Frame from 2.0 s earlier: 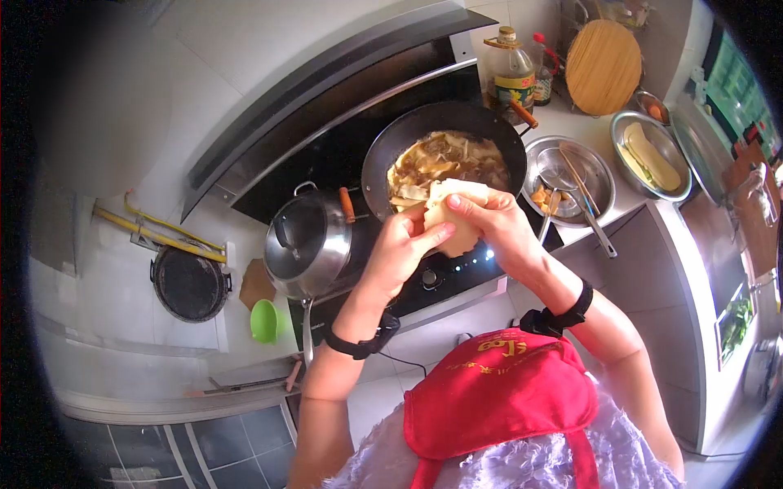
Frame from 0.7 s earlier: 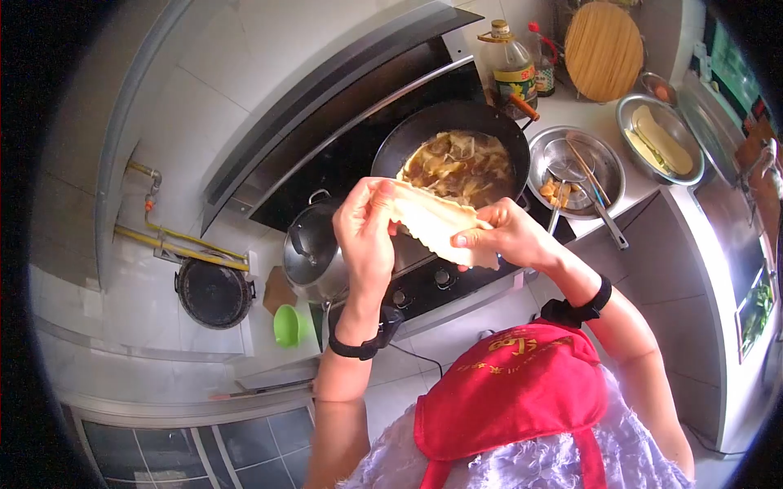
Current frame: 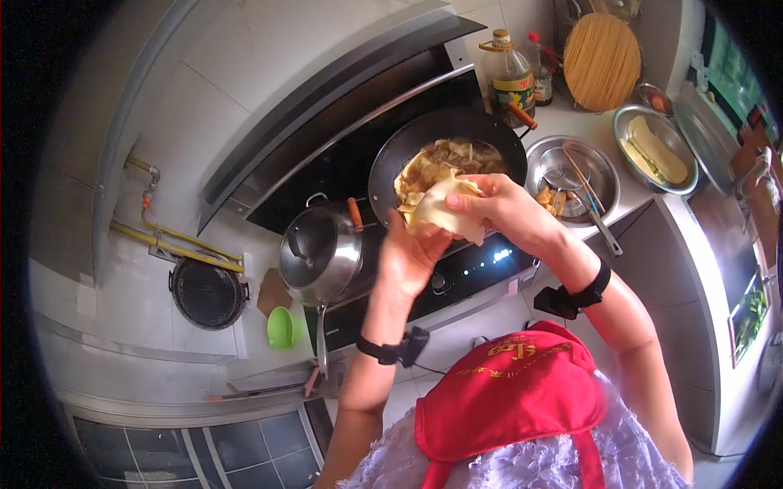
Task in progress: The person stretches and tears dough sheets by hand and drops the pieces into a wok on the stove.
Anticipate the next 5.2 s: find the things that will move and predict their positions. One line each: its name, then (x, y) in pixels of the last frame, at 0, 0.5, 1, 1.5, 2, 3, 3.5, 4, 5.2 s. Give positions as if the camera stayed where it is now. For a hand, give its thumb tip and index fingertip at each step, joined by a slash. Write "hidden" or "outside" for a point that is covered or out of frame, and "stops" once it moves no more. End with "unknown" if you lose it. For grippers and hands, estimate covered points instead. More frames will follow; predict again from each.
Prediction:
pale dough sheet: (443, 208) (440, 231) (431, 232) (445, 238) (460, 245) (374, 181) (422, 176) hidden hidden
left hand: (389, 208)/(432, 204) (426, 214)/(432, 205) (401, 206)/(406, 200) (443, 228)/(444, 211) (448, 235)/(452, 223) (373, 177)/(377, 171) (422, 171)/(427, 166) (386, 157)/(391, 163) (563, 168)/(559, 169)
right hand: (448, 201)/(442, 204) (447, 249)/(449, 239) (463, 254)/(462, 251) (449, 237)/(451, 217) (454, 236)/(464, 229) (483, 153)/(478, 146) (485, 172)/(481, 166) (573, 223)/(570, 224) (664, 155)/(660, 152)

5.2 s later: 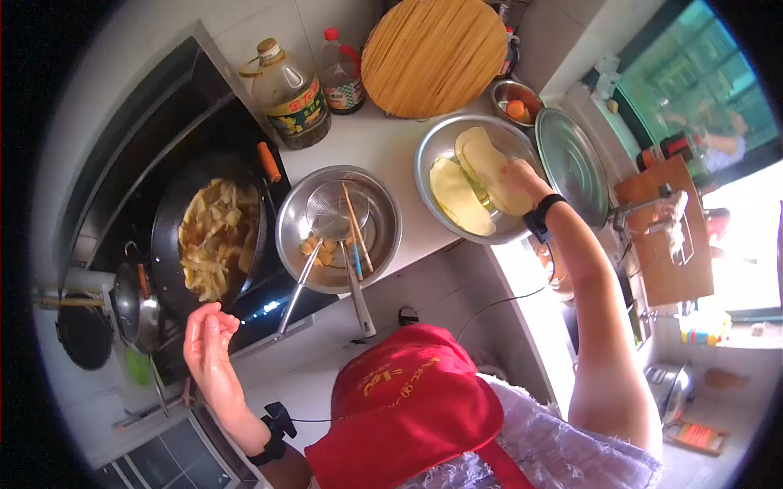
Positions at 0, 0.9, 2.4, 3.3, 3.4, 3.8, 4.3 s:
long pale dough sheet: (492, 169) (491, 177) (483, 135) (461, 125) (445, 127) (255, 264) (165, 351)
left hand: (209, 316)/(217, 307) (223, 322)/(230, 314) (268, 313)/(277, 304) (317, 290)/(330, 283) (320, 283)/(337, 271) (213, 328)/(238, 294) (117, 370)/(122, 350)
right hand: (505, 177)/(503, 172) (474, 149)/(466, 146) (517, 126)/(511, 119) (476, 77)/(472, 78) (458, 66)/(453, 68) (193, 196)/(192, 192) (226, 321)/(206, 315)

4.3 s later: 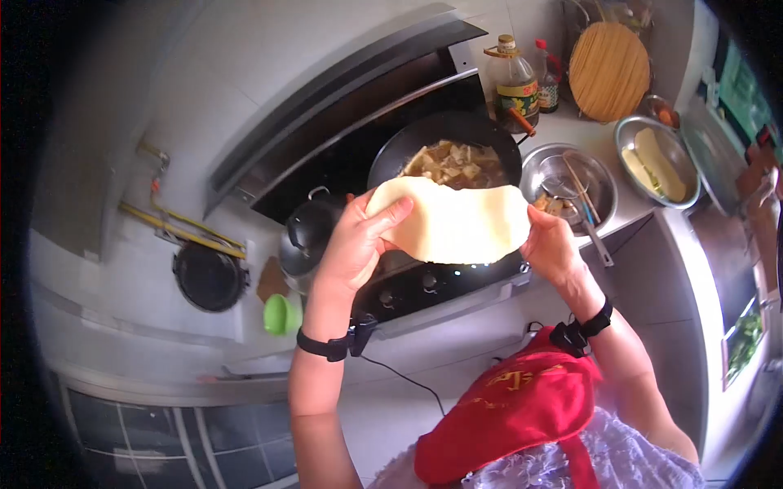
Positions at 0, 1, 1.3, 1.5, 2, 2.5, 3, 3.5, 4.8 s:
long pale dough sheet: (453, 222) (453, 155) (440, 149) (435, 154) (455, 141) (435, 148) (464, 147) (443, 158) (526, 203)
left hand: (408, 199)/(416, 189) (340, 110)/(350, 118) (316, 104)/(325, 115) (301, 104)/(311, 113) (259, 98)/(279, 109) (305, 46)/(332, 67) (477, 66)/(466, 87) (408, 30)/(409, 47) (465, 108)/(455, 126)
right hand: (533, 204)/(510, 197) (536, 182)/(526, 190) (542, 182)/(531, 188) (546, 191)/(535, 196) (604, 186)/(583, 189) (562, 236)/(555, 226) (492, 192)/(455, 145) (432, 178)/(422, 189) (471, 151)/(473, 127)

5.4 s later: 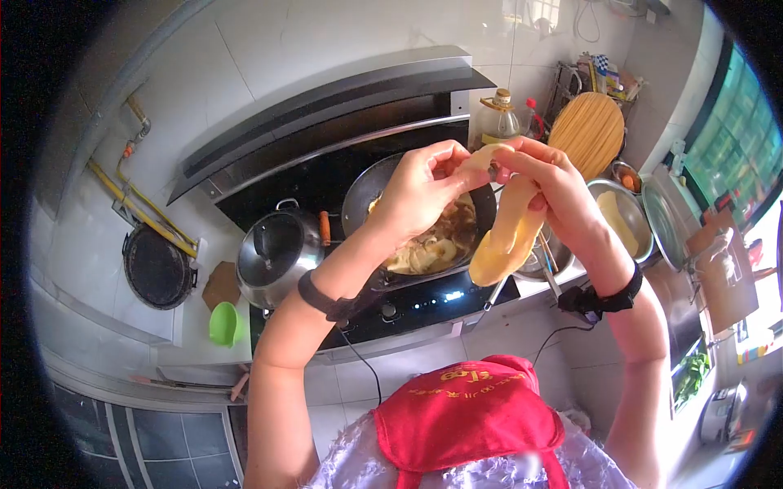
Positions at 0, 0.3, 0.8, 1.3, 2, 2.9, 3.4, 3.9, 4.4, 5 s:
long pale dough sheet: (510, 226) (524, 226) (548, 244) (539, 249) (549, 251) (553, 210) (680, 240) (645, 267) (540, 257) (424, 286)
folded thick dough piece: hidden hidden hidden hidden hidden hidden (553, 224) (535, 237) (528, 237) (528, 237)
left hand: (490, 172)/(481, 173) (469, 173)/(468, 173) (451, 200)/(447, 202) (499, 185)/(499, 180) (438, 205)/(441, 202) (539, 229)/(539, 226) (554, 210)/(553, 207) (528, 227)/(527, 217) (530, 273)/(527, 249) (410, 274)/(409, 275)
right hand: (504, 154)/(497, 160) (516, 154)/(509, 154) (540, 175)/(532, 179) (517, 207)/(517, 217) (529, 195)/(518, 194) (598, 144)/(588, 127) (706, 244)/(701, 226) (663, 263)/(659, 256) (573, 245)/(566, 235) (449, 280)/(441, 279)

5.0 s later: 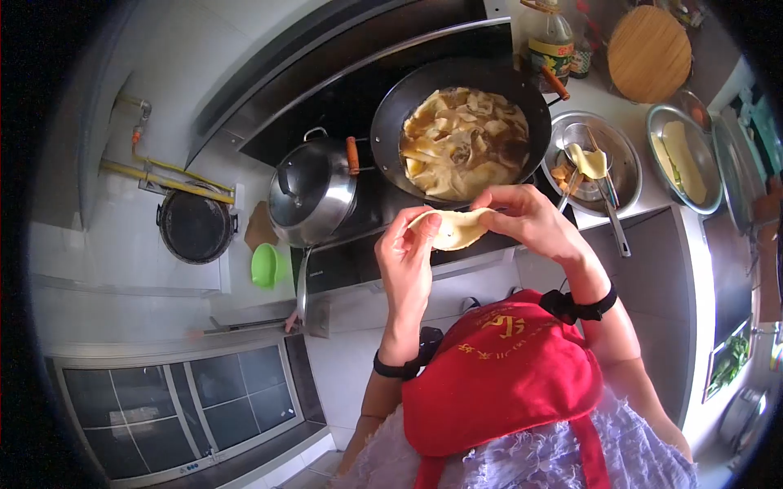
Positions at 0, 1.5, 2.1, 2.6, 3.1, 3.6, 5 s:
long pale dough sheet: (455, 229) (485, 227) (462, 198) (461, 211) (459, 219) (472, 223) (569, 196)
left hand: (435, 215)/(436, 214) (479, 238)/(480, 202) (435, 193)/(455, 183) (430, 203)/(448, 196) (431, 207)/(444, 185) (448, 201)/(440, 187) (408, 154)/(416, 155)
right hand: (487, 222)/(477, 219) (473, 217)/(479, 206) (455, 219)/(457, 215) (456, 244)/(459, 242) (459, 249)/(466, 243) (476, 215)/(483, 218) (574, 188)/(563, 188)

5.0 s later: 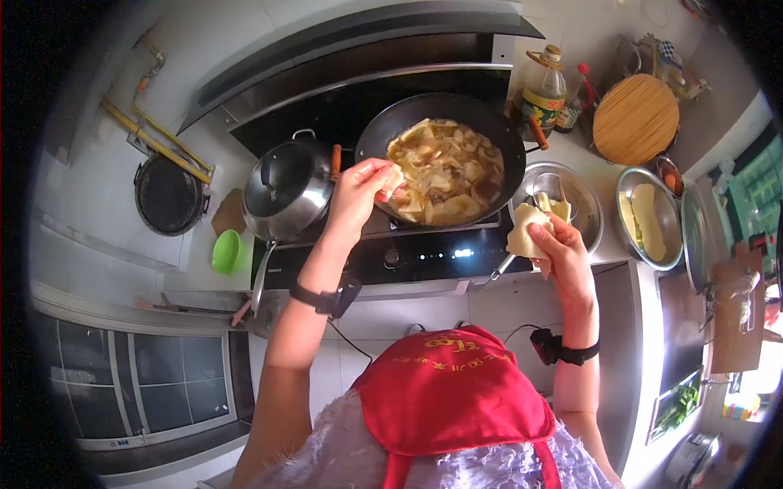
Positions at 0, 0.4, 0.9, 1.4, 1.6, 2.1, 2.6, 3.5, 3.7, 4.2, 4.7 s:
long pale dough sheet: (529, 231) (511, 236) (492, 234) (542, 222) (514, 229) (462, 212) (460, 226) (450, 229) (451, 227) (455, 226) (475, 199)
left hand: (391, 169)/(398, 172) (445, 172)/(449, 159) (461, 230)/(463, 239) (423, 178)/(425, 165) (424, 168)/(425, 163) (454, 220)/(461, 218) (445, 218)/(452, 219) (452, 226)/(455, 196) (451, 227)/(451, 213) (448, 226)/(450, 223) (428, 213)/(438, 218)
right hand: (535, 224)/(525, 224) (520, 227)/(509, 229) (509, 231)/(500, 226) (552, 218)/(542, 215) (520, 224)/(514, 220) (473, 215)/(461, 214) (479, 222)/(467, 216) (462, 215)/(454, 214) (461, 208)/(459, 213) (462, 199)/(460, 207) (475, 187)/(473, 197)

